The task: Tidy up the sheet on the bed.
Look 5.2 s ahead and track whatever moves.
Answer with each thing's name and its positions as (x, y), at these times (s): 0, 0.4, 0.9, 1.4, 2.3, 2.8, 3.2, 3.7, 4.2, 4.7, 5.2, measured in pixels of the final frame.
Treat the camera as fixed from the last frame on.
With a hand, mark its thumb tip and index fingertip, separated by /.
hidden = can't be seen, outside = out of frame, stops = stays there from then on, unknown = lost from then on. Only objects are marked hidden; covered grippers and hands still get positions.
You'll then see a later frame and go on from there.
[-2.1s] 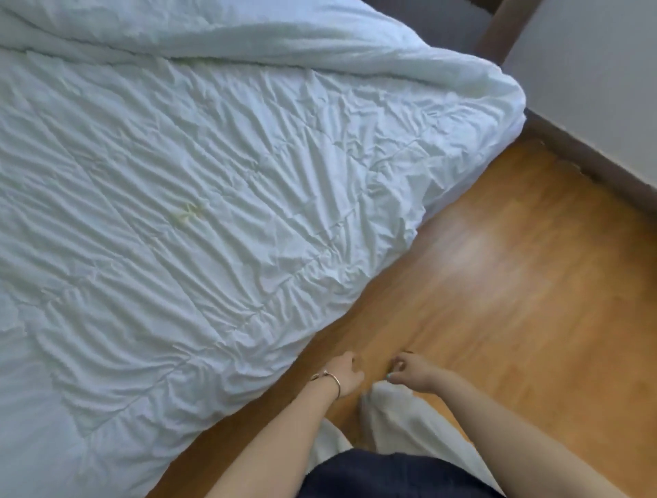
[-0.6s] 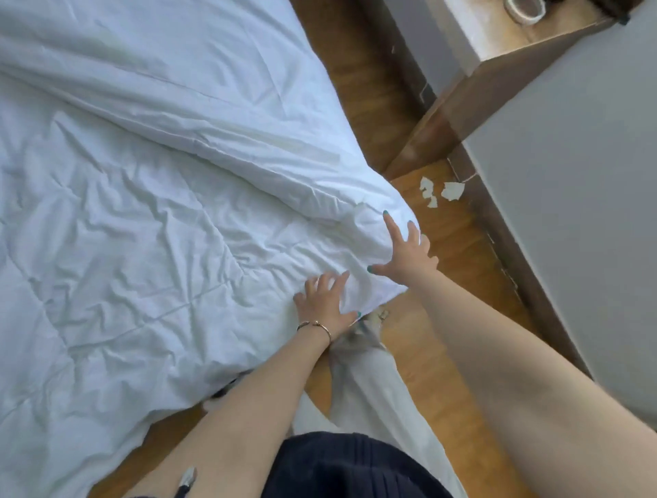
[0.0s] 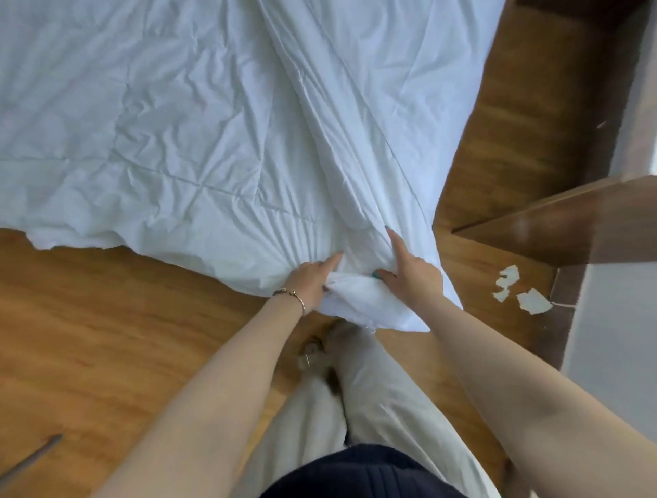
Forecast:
white quilted duvet: (195, 123) (158, 163) (119, 23) (119, 23) (119, 23) (119, 23) (119, 23) (119, 23) outside outside outside
left hand: (317, 283)/(338, 249) (332, 346)/(335, 308) (375, 321)/(364, 309) (499, 277)/(493, 282) outside/(369, 1) outside outside outside outside outside outside
right hand: (379, 268)/(390, 227) (377, 331)/(406, 289) (408, 330)/(420, 314) (510, 299)/(514, 297) outside outside outside outside outside outside outside

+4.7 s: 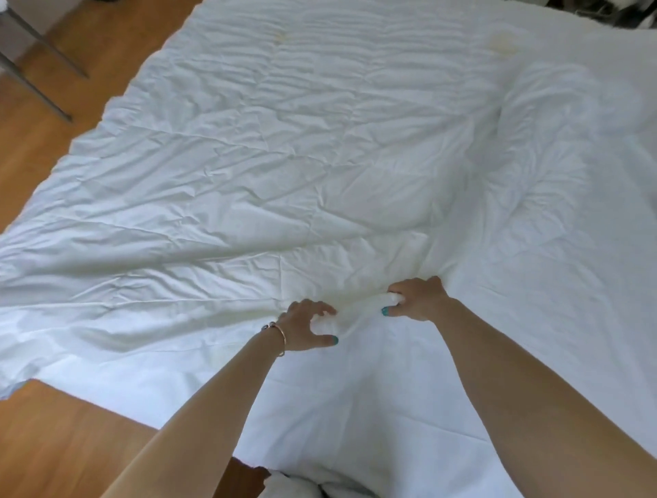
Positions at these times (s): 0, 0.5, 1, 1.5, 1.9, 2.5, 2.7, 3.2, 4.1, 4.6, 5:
white quilted duvet: (298, 164) (312, 200) (327, 195) (328, 201) (339, 237) (370, 238) (383, 233) (467, 258) (506, 240) (555, 226) (608, 229)
left hand: (331, 340)/(336, 312) (355, 452)/(372, 409) (457, 411)/(437, 362) (483, 339)/(467, 300) (510, 409)/(516, 384) (570, 428)/(552, 394) (642, 418)/(575, 365) outside outside outside outside
right hand: (378, 308)/(390, 299) (367, 446)/(377, 433) (484, 392)/(459, 342) (519, 320)/(459, 282) (573, 408)/(527, 359) (580, 394)/(557, 368) (618, 363)/(584, 319) outside outside outside outside

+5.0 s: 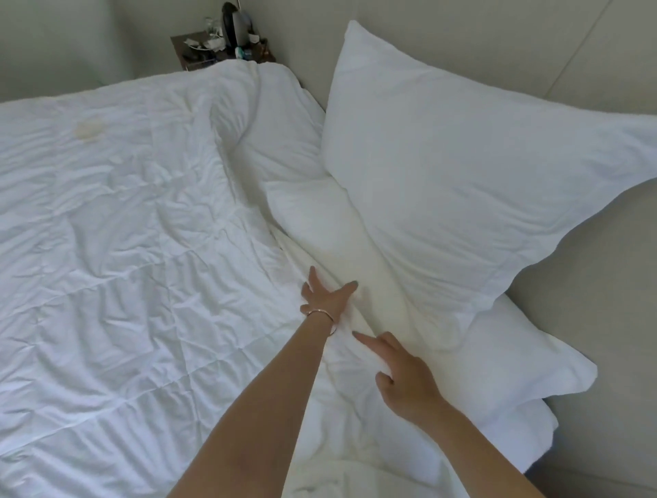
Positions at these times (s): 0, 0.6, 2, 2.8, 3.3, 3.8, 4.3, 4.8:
white quilted duvet: (133, 267) (145, 266) (129, 420) outside outside outside outside (115, 151)
left hand: (353, 285)/(312, 269) (328, 275)/(316, 254) outside/(399, 445) (407, 469)/(417, 431) (299, 400)/(327, 372) (38, 481)/(66, 403) outside (81, 153)/(100, 124)
right hand: (383, 373)/(353, 331) (394, 359)/(372, 306) outside/(461, 435) outside/(461, 395) (370, 443)/(352, 327) (316, 274)/(278, 249) (245, 148)/(224, 143) (227, 137)/(223, 117)

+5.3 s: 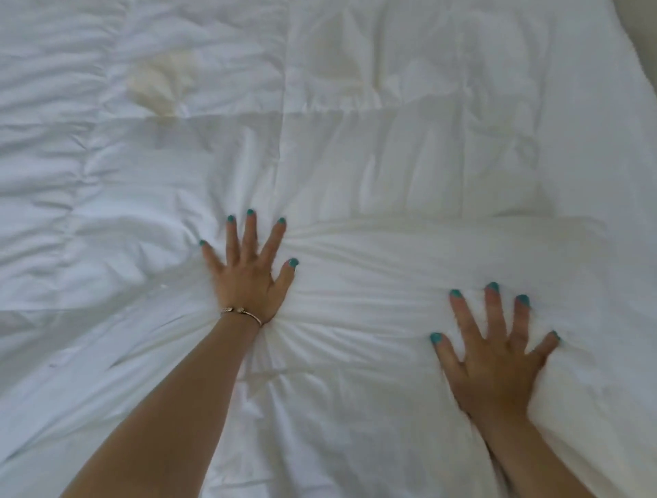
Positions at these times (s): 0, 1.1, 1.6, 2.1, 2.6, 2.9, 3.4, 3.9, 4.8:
white quilted duvet: (267, 226) (257, 415) outside (185, 244) (185, 244) (185, 244) outside outside outside
left hand: (290, 258)/(276, 218) outside outside outside outside outside outside outside (19, 333)/outside
right hand: (440, 334)/(458, 294) outside outside outside outside outside outside outside (101, 312)/(131, 268)

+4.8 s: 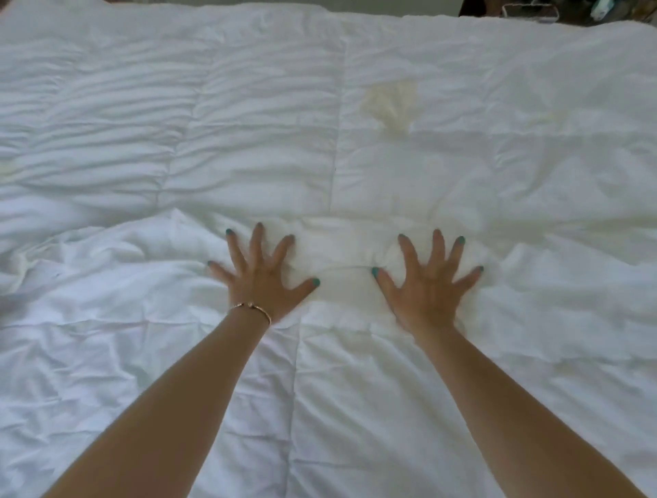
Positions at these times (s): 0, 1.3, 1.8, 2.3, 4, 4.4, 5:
white quilted duvet: (298, 226) outside outside outside (46, 259) (108, 249) (163, 235)
left hand: (314, 279)/(288, 232) (102, 370)/(106, 320) (113, 367)/(117, 316) (68, 387)/(70, 343) outside outside outside
right hand: (377, 269)/(403, 237) (196, 366)/(237, 333) (190, 364)/(229, 333) (188, 364)/(229, 332) outside outside outside

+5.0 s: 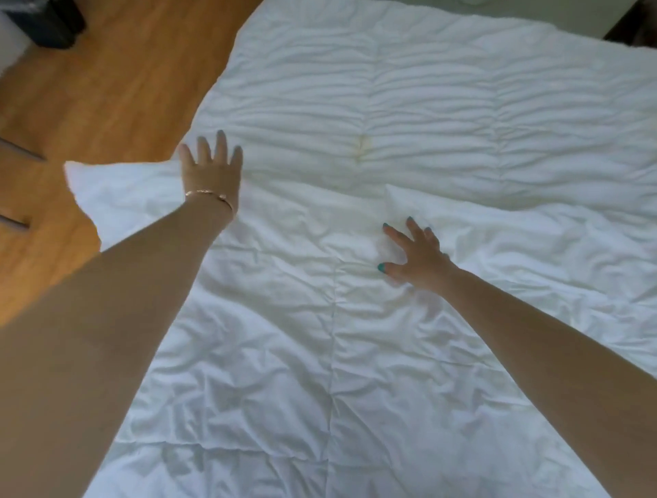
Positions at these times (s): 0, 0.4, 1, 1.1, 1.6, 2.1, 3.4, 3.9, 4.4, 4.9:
white quilted duvet: (411, 216) (403, 221) (410, 231) (408, 236) (422, 236) (422, 236) (422, 236) (422, 236) (422, 236) outside
left hand: (222, 181)/(223, 142) (329, 274)/(310, 200) (408, 268)/(408, 194) (409, 267)/(409, 194) (412, 254)/(442, 204) (489, 370)/(477, 326) outside outside outside outside
right hand: (379, 265)/(386, 224) (399, 261)/(426, 216) (430, 263)/(447, 201) (430, 262)/(448, 201) (450, 262)/(493, 236) (536, 417)/(561, 387) outside outside outside outside

